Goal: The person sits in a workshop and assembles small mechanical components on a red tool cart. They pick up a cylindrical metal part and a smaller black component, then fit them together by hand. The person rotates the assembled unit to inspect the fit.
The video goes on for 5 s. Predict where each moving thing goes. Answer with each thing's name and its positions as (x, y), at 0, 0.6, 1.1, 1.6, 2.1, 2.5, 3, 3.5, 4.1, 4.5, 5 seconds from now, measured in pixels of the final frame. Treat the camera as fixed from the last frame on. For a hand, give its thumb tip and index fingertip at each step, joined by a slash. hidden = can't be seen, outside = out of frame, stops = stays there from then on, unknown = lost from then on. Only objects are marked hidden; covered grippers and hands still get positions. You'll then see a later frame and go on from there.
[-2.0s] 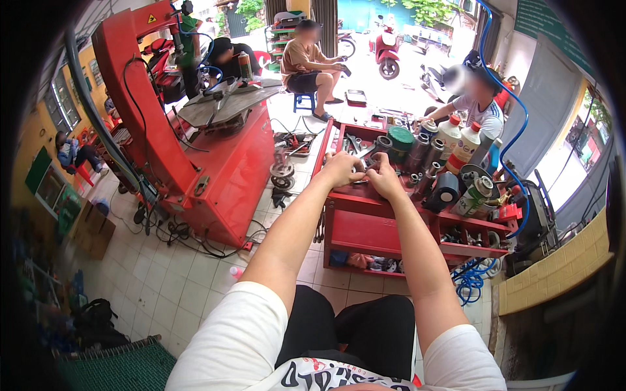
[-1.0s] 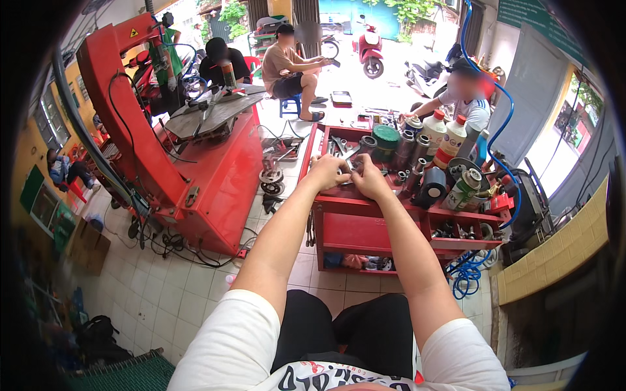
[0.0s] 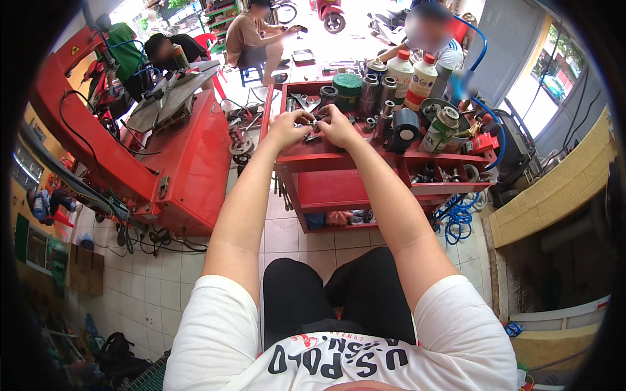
dark cylindrical flanged metal part: (328, 97) (328, 97) (328, 97) (328, 97) (328, 97) (328, 97) (328, 97) (328, 97) (328, 97) (335, 97) (292, 207)
small silver bolt: hidden hidden hidden hidden hidden hidden hidden (339, 110) (337, 108) (336, 113) (300, 222)
left hand: (313, 126)/(312, 122) (310, 126)/(308, 124) (312, 126)/(310, 124) (312, 126)/(309, 125) (314, 128)/(309, 126) (310, 122)/(307, 121) (315, 122)/(311, 119) (312, 125)/(308, 117) (329, 118)/(320, 81) (334, 108)/(333, 80) (294, 210)/(294, 174)
right hand: (319, 122)/(320, 112) (315, 122)/(322, 112) (317, 125)/(324, 110) (325, 117)/(335, 101) (329, 117)/(339, 103) (317, 122)/(320, 119) (330, 115)/(332, 116) (339, 108)/(341, 111) (337, 106)/(339, 108) (337, 103)/(338, 104) (297, 228)/(300, 218)

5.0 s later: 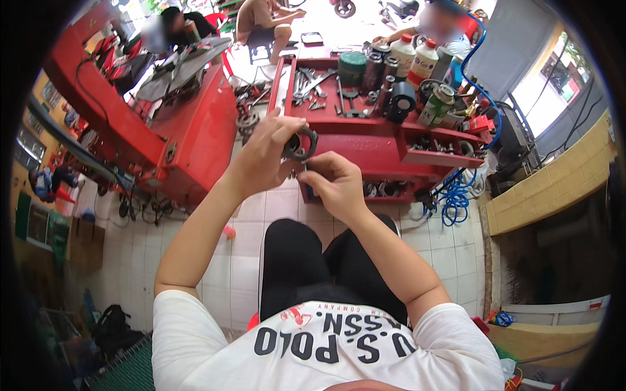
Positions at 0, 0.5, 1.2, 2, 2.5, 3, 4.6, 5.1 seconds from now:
dark cylindrical flanged metal part: (299, 145) (284, 257) (248, 230) (245, 204) (247, 202) (278, 224) (289, 264) (289, 262)
small silver bolt: (304, 168) (292, 270) (260, 245) (258, 220) (259, 216) (291, 240) (298, 273) (299, 270)
small metal fastener: hidden hidden hidden hidden (315, 104) (305, 234) hidden hidden
left hand: (300, 158)/(303, 119) (308, 281)/(274, 226) (275, 244)/(236, 207) (273, 221)/(236, 182) (270, 217)/(238, 180) (301, 236)/(280, 196) (301, 267)/(292, 233) (305, 266)/(297, 229)
right hand: (302, 173)/(305, 165) (292, 274)/(302, 277) (325, 101)/(331, 99) (327, 101)/(329, 98) (314, 104)/(317, 108) (314, 238)/(306, 226) (300, 267)/(296, 257) (305, 267)/(299, 253)

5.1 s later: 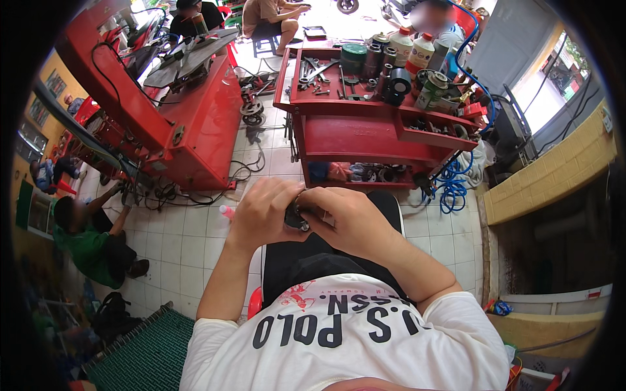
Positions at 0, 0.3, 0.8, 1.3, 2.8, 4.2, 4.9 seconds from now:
dark cylindrical flanged metal part: (295, 215) (296, 209) (260, 186) (226, 191) (270, 59) (191, 133) (215, 110)
small silver bolt: (304, 227) (303, 223) (272, 207) (241, 207) hidden hidden hidden
left hand: (309, 227)/(303, 184) (307, 221)/(296, 178) (283, 208)/(251, 159) (255, 208)/(210, 165) (275, 55)/(265, 35) (195, 119)/(200, 130) (221, 101)/(221, 109)
right hand: (310, 221)/(305, 207) (319, 195)/(313, 183) (358, 151)/(349, 156) (364, 150)/(357, 152) (423, 289)/(425, 289) (249, 97)/(246, 104) (266, 60)/(267, 63)

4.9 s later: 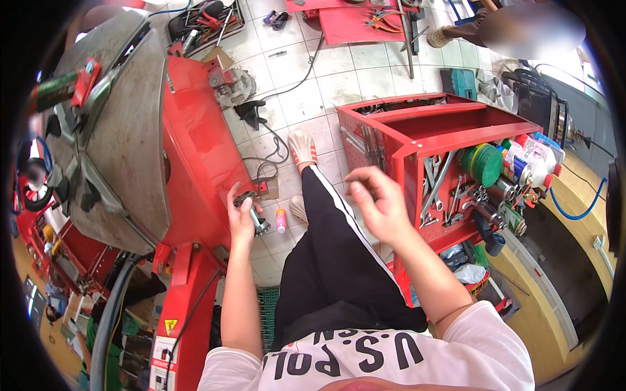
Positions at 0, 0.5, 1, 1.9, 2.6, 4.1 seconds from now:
dark cylindrical flanged metal part: (251, 213) (218, 206) (217, 210) (219, 207) (269, 214) (390, 272)
left hand: (249, 196)/(239, 183) (209, 188)/(224, 178) (200, 200)/(227, 191) (195, 204)/(219, 189) (266, 201)/(271, 177) (386, 276)/(387, 241)
right hand: (354, 184)/(351, 177) (328, 58)/(332, 62) (326, 111)/(329, 112) (326, 107)/(326, 109) (295, 201)/(294, 198) (405, 265)/(404, 264)

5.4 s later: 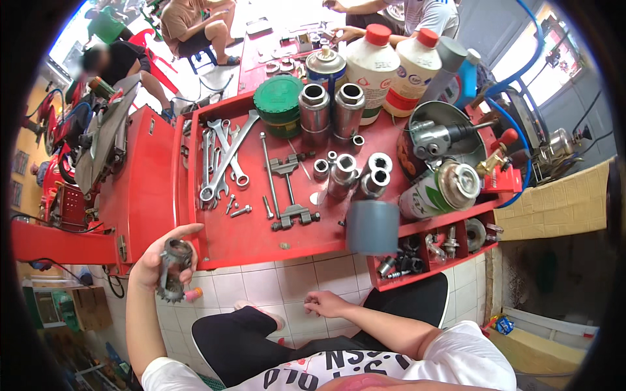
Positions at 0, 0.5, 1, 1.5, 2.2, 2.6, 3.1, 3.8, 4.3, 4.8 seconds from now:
dark cylindrical flanged metal part: (174, 270) (178, 244) (192, 193) (242, 190) (247, 182) (245, 184) (243, 178) (251, 185) (255, 195) (262, 194)
small metal fastener: hidden hidden hidden (265, 174) (264, 174) (256, 179) (254, 181) (254, 178) hidden hidden
left hand: (156, 258)/(199, 226) (174, 216)/(208, 206) (193, 182)/(181, 142) (270, 210)/(230, 162) (270, 198)/(238, 157) (271, 201)/(238, 158) (266, 196)/(235, 159) (267, 200)/(249, 167) (271, 203)/(252, 168) (274, 206)/(262, 175)
right hand: (305, 306)/(307, 305) (279, 315)/(279, 311) (248, 206)/(249, 198) (269, 164)/(268, 158) (263, 170)/(262, 160) (256, 183)/(257, 175) (255, 186)/(256, 177) (257, 185)/(253, 176) (258, 196)/(248, 187) (266, 197)/(262, 191)

